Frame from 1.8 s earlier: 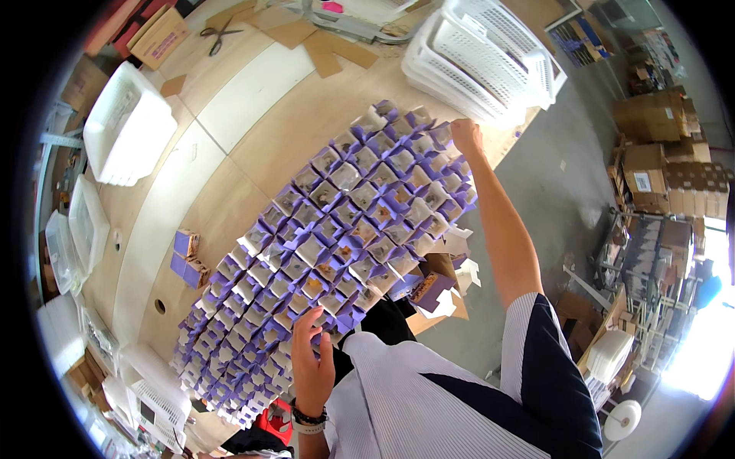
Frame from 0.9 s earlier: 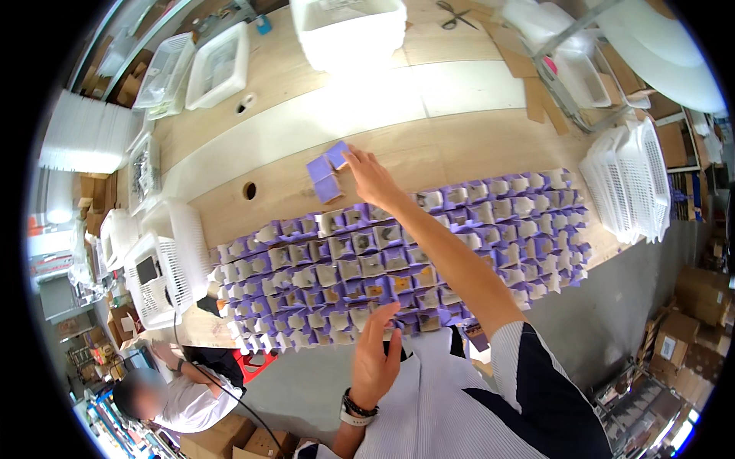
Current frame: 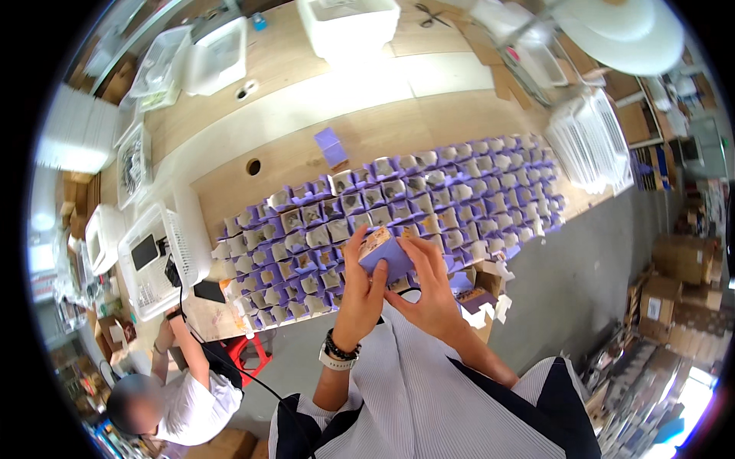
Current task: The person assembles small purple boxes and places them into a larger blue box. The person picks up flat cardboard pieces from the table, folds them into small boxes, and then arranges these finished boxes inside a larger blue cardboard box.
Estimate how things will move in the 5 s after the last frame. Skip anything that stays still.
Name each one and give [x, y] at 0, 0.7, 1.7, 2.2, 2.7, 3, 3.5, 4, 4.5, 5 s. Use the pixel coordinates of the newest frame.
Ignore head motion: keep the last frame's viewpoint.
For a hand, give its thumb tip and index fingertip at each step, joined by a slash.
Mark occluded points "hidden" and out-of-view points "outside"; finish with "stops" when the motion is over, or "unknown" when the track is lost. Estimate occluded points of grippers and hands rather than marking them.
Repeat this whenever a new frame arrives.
small purple cardboard box: [385, 255] [473, 331] [507, 325] [512, 311] [546, 285] [570, 258] [578, 227] [591, 184] [568, 184] [561, 186]
left hand: [381, 265]/[363, 229] [394, 292]/[398, 257] [428, 280]/[431, 267] [426, 290]/[437, 261] [449, 290]/[470, 257] [480, 277]/[498, 246] [503, 258]/[518, 228] [502, 239]/[503, 216] [481, 238]/[485, 217] [473, 240]/[476, 216]
right hand: [385, 290]/[399, 239] [419, 314]/[438, 280] [442, 295]/[457, 273] [457, 284]/[462, 272] [490, 274]/[488, 261] [514, 268]/[511, 255] [525, 245]/[525, 235] [583, 192]/[579, 191] [567, 188]/[563, 189] [559, 188]/[557, 188]

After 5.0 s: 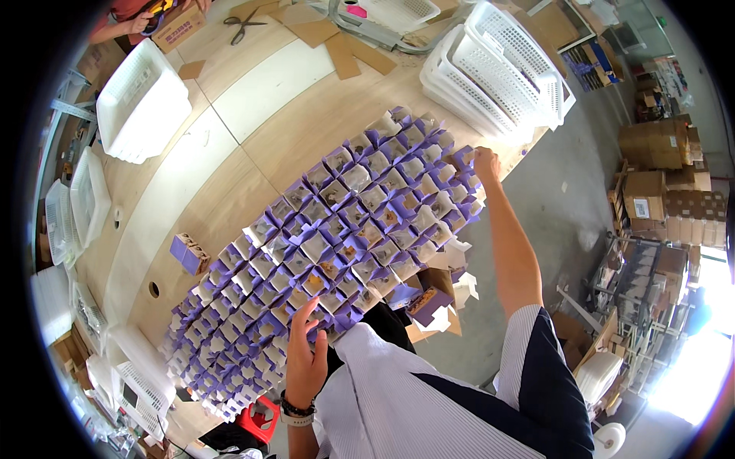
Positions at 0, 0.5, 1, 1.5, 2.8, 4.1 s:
small purple cardboard box: [195, 260] [195, 260] [194, 258] [199, 249] [268, 445] [266, 437]
left hand: [322, 332]/[315, 302] [316, 339]/[306, 310] [276, 375]/[259, 354] [239, 397]/[225, 382] [263, 435]/[248, 414] [256, 420]/[249, 414]
right hand: [474, 151]/[472, 150] [392, 138]/[393, 130] [196, 268]/[202, 248] [199, 258]/[207, 236] [283, 438]/[264, 428] [288, 428]/[287, 425]

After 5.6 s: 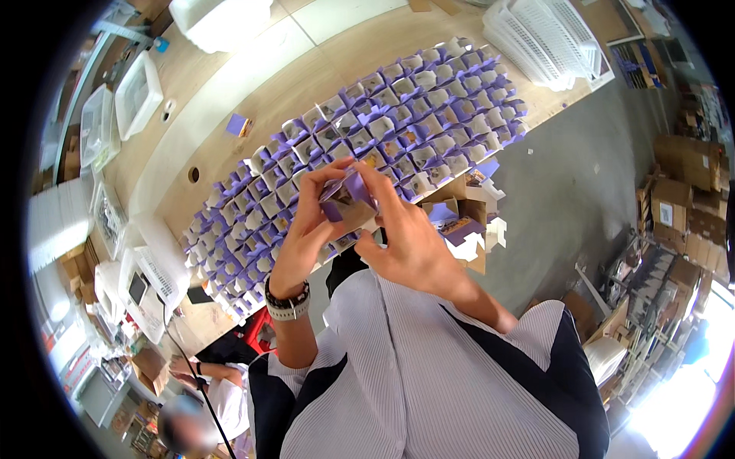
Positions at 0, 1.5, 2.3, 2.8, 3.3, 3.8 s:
small purple cardboard box: [349, 201] [335, 221] [348, 220] [357, 227] [369, 216] [449, 125]
left hand: [337, 226]/[345, 171] [309, 250]/[313, 184] [315, 232]/[316, 203] [311, 236]/[313, 217] [343, 221]/[341, 204] [445, 158]/[430, 116]
right hand: [364, 235]/[368, 164] [368, 244]/[343, 240] [390, 249]/[363, 244] [404, 246]/[388, 240] [384, 244]/[391, 223] [473, 128]/[466, 115]

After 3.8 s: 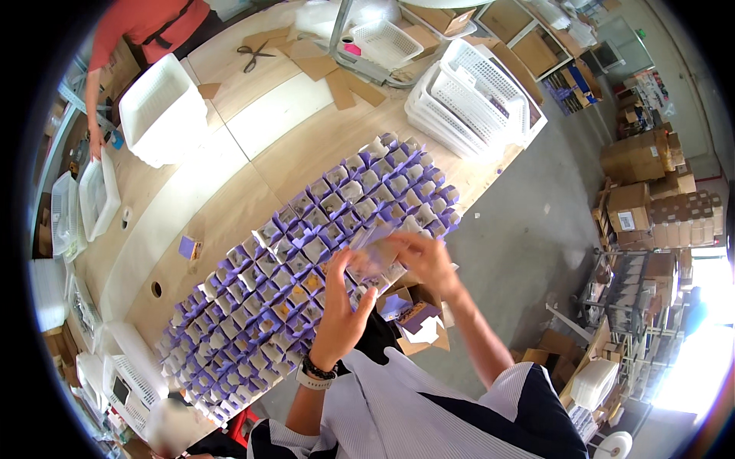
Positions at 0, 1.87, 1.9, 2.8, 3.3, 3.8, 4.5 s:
small purple cardboard box: [189, 248] [179, 305] [179, 323] [222, 423] [216, 432] [225, 439] [223, 438]
left hand: [369, 291]/[349, 253] [235, 390]/[221, 376] [229, 390]/[213, 377] [242, 403]/[212, 378] [243, 413]/[204, 393] [217, 412]/[220, 396] [235, 418]/[218, 402]
right hand: [397, 247]/[389, 234] [203, 298]/[183, 280] [207, 314]/[183, 297] [251, 404]/[233, 384] [248, 407]/[225, 390] [242, 407]/[242, 403] [244, 404]/[244, 399]

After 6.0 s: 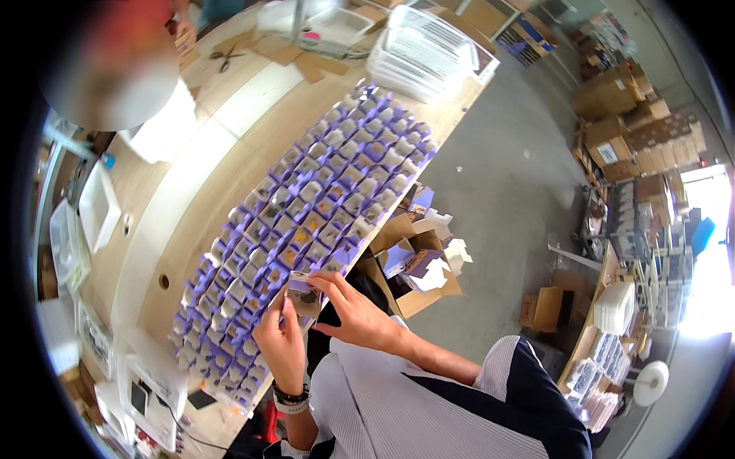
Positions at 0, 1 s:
small purple cardboard box: [304, 298] [433, 146]
left hand: [286, 304]/[284, 292] [328, 269]/[327, 256]
right hand: [320, 332]/[309, 282] [437, 144]/[440, 139]

